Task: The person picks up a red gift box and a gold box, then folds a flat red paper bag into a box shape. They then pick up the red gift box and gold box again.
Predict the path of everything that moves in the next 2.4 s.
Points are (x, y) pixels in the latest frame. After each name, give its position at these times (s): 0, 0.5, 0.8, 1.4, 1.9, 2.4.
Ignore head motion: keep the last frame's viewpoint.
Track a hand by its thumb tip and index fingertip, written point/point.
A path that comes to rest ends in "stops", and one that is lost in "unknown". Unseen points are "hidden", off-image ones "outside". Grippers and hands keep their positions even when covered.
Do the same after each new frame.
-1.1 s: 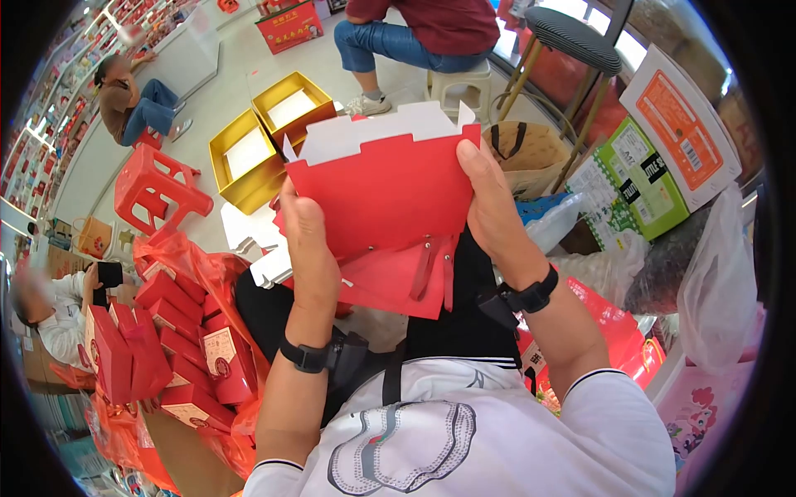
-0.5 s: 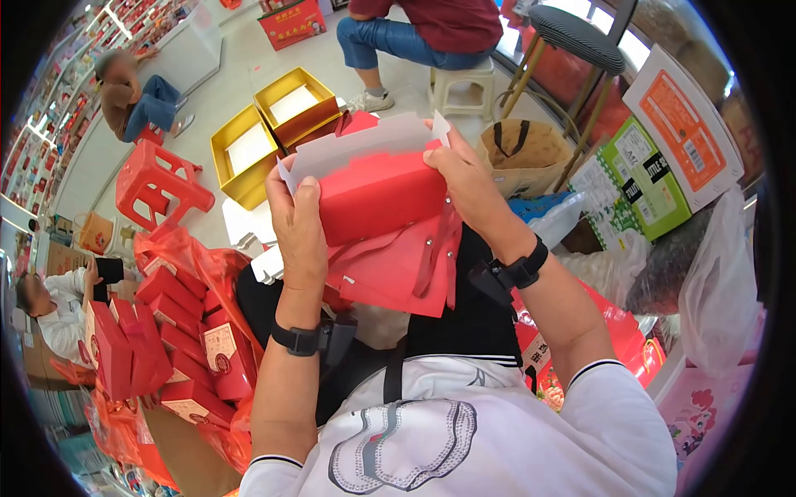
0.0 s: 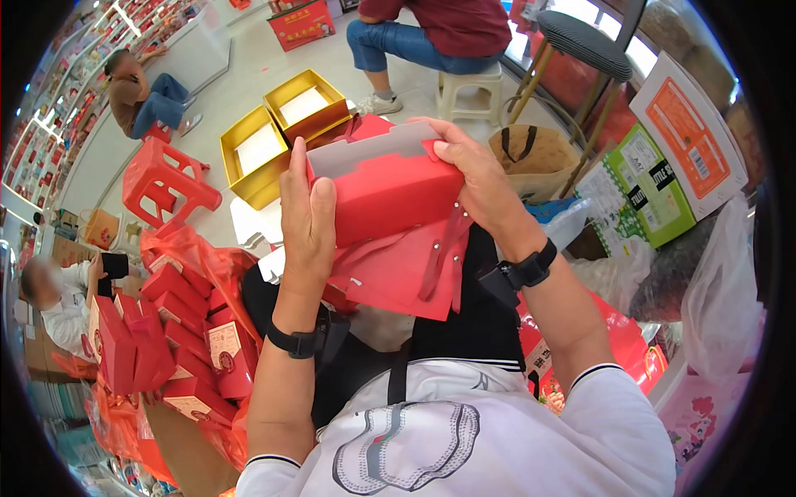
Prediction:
left hand: (317, 179)/(304, 142) (322, 191)/(320, 150) (316, 171)/(322, 150) (282, 168)/(316, 146) (337, 214)/(315, 168) (321, 190)/(321, 168)
right hand: (441, 140)/(411, 123) (426, 166)/(403, 145) (422, 157)/(409, 142) (432, 122)/(404, 135) (448, 127)/(412, 140) (440, 134)/(412, 141)

